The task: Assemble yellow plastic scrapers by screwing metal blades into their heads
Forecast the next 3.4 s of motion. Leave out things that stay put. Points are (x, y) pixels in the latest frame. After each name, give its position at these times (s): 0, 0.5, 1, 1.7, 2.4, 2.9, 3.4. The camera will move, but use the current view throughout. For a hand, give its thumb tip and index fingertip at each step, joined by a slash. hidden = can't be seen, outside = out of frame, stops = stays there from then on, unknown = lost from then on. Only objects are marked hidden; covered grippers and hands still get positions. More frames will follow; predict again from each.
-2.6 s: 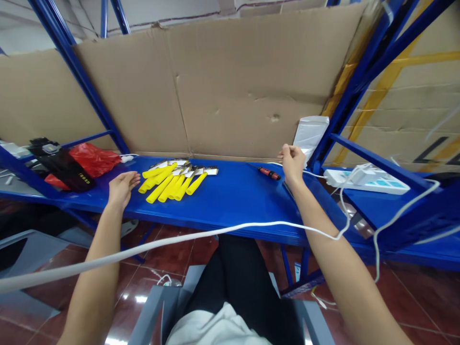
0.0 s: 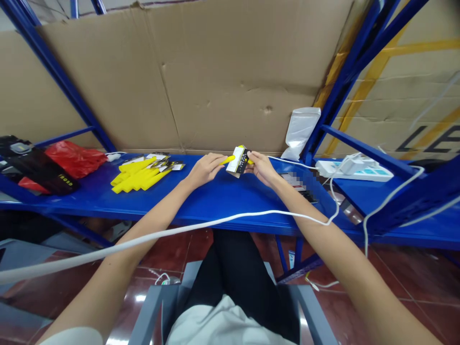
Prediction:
yellow plastic scraper: (233, 159) (229, 170) (228, 170) (227, 172) (227, 167) (247, 149) (236, 160)
black and white cardboard sleeve: (237, 161) (234, 168) (234, 169) (233, 171) (230, 166) (218, 156) (205, 163)
left hand: (222, 167)/(229, 158) (230, 186)/(231, 151) (230, 188)/(234, 156) (228, 186)/(232, 158) (230, 184)/(227, 153) (224, 170)/(212, 146) (213, 160)/(201, 156)
right hand: (245, 147)/(246, 156) (237, 155)/(238, 159) (236, 157)/(236, 159) (238, 163)/(238, 165) (239, 160)/(239, 163) (266, 147)/(263, 150) (258, 147)/(254, 152)

